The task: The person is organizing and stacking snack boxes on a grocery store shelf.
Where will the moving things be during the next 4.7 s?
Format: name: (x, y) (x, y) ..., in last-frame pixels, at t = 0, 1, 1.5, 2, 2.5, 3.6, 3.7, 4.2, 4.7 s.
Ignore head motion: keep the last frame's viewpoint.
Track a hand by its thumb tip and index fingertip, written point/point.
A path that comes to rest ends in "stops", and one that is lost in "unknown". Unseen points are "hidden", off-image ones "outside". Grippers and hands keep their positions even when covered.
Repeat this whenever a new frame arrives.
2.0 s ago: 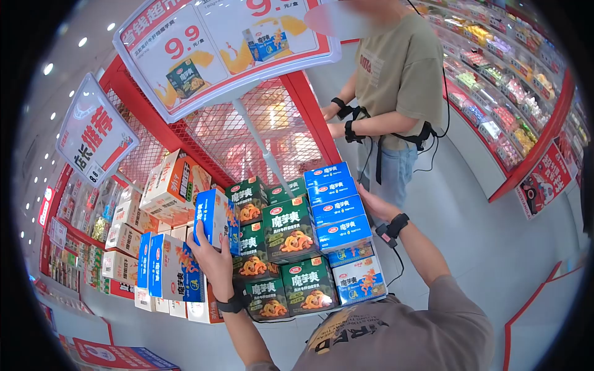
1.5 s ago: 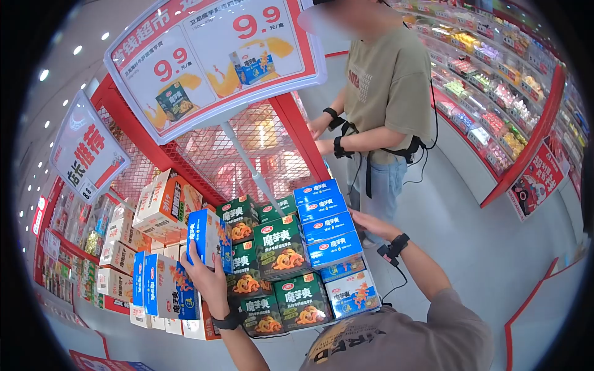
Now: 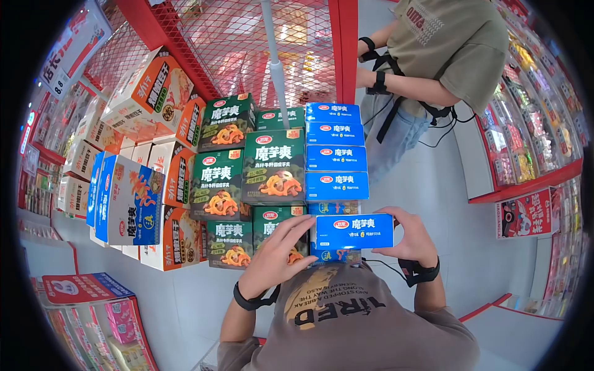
blue and white snack box: (355, 236) (357, 224) (348, 241) (335, 235) (336, 240) (336, 245) stops
blue and white snack box: (129, 201) (129, 201) (129, 201) (130, 202) (131, 202) (131, 202) (132, 208) (336, 247) (347, 245)
left hand: (315, 260)/(314, 222) (141, 258)/(120, 251) (126, 229)/(98, 223) (128, 231)/(98, 224) (128, 231)/(100, 224) (130, 231)/(100, 226) (131, 240)/(99, 234) (300, 273)/(307, 259) (311, 271)/(297, 226)
right hand: (375, 252)/(379, 216) (380, 237)/(386, 205) (370, 223)/(367, 221) (353, 212)/(353, 218) (353, 219)/(354, 225) (353, 224)/(358, 217) (360, 222)/(364, 215) (356, 265)/(360, 209) (362, 266)/(371, 217)

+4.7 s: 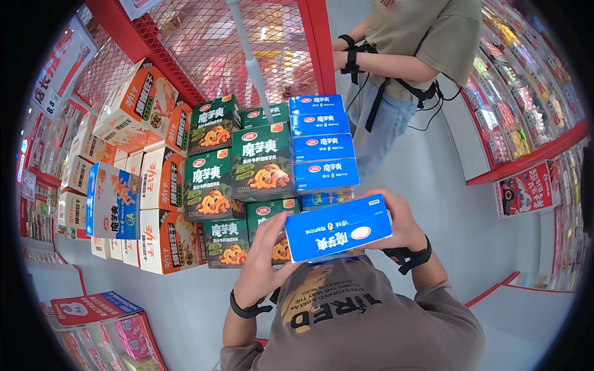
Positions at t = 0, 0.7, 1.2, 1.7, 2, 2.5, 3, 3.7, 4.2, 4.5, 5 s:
blue and white snack box: (339, 229) (343, 110) (338, 119) (317, 121) (310, 82) (306, 80) (308, 71) stops
blue and white snack box: (113, 201) (113, 201) (112, 203) (112, 204) (112, 203) (112, 201) (223, 222) (306, 187) (337, 141) (349, 144) (324, 103)
left hand: (305, 259)/(284, 213) (99, 273)/(79, 263) (104, 228)/(87, 216) (103, 228)/(87, 217) (104, 229)/(87, 219) (109, 227)/(88, 215) (208, 268)/(179, 262) (300, 243)/(260, 205) (355, 223)/(353, 183) (332, 222)/(333, 194) (283, 202)/(266, 162)
right hand: (357, 250)/(360, 199) (345, 143)/(381, 98) (379, 109)/(347, 79) (340, 114)/(307, 101) (316, 92)/(307, 63) (315, 91)/(304, 64) (318, 220)/(273, 106) (335, 204)/(339, 152) (343, 215)/(369, 136) (349, 177)/(376, 132) (332, 122)/(351, 92)

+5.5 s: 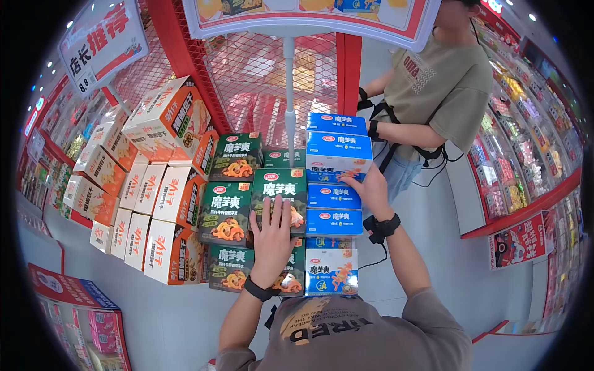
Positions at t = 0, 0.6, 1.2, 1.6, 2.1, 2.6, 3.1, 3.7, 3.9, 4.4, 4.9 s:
dark green snack box: (279, 199) (279, 199) (279, 204) (278, 216) (278, 215) (277, 214) (277, 214) (275, 258) (306, 258) (342, 273) (342, 271)
left hand: (293, 239)/(287, 203) (288, 250)/(287, 213) (253, 251)/(251, 222) (251, 251)/(253, 223) (254, 250)/(252, 222) (204, 269)/(210, 261) (269, 278)/(267, 262) (259, 282)/(258, 259) (279, 286)/(269, 256) (254, 239)/(232, 205) (250, 219)/(236, 191)
right hand: (343, 179)/(358, 163) (359, 184)/(365, 171) (263, 200)/(271, 170) (264, 216)/(272, 188) (277, 217)/(276, 177) (286, 220)/(283, 178) (286, 218)/(292, 180) (303, 287)/(294, 247) (332, 282)/(327, 230) (355, 291)/(353, 255) (354, 291)/(352, 252)

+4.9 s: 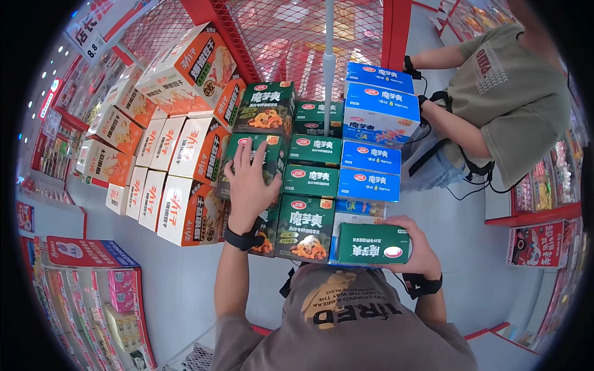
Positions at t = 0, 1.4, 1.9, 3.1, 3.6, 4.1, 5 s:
dark green snack box: (373, 244) (309, 169) (312, 158) (313, 153) stops
left hand: (276, 176)/(263, 144) (286, 210)/(289, 162) (283, 201)/(292, 162) (304, 215)/(302, 184) (323, 225)/(329, 208) (323, 233)/(325, 217) (362, 229)/(368, 214)
right hand: (382, 267)/(386, 224) (324, 217)/(334, 161) (325, 200)/(331, 152) (381, 210)/(400, 178) (397, 206)/(414, 163) (390, 132)/(406, 109) (397, 144)/(412, 110)

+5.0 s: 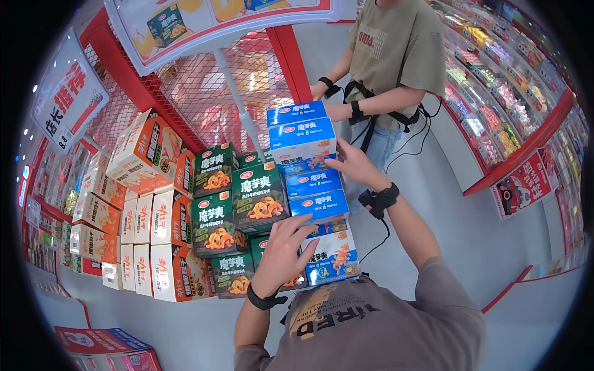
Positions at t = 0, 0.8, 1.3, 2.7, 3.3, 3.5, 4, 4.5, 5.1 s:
blue and white snack box: (331, 257) (329, 256) (331, 257) (306, 168) (320, 186) (323, 196) (320, 184) (315, 186) (314, 189)
left hand: (314, 243)/(314, 229) (326, 240)/(315, 225) (326, 254)/(319, 240) (298, 226)/(280, 190) (296, 234)/(293, 210) (303, 237)/(300, 214) (308, 239)/(306, 224) (317, 239)/(308, 224) (308, 245)/(306, 227)
right hand: (326, 163)/(330, 129) (342, 258)/(349, 239) (342, 262)/(350, 245) (329, 183)/(339, 143) (343, 181)/(344, 165) (342, 183)/(342, 182) (342, 184)/(352, 164) (330, 207)/(337, 173) (347, 212)/(348, 191)

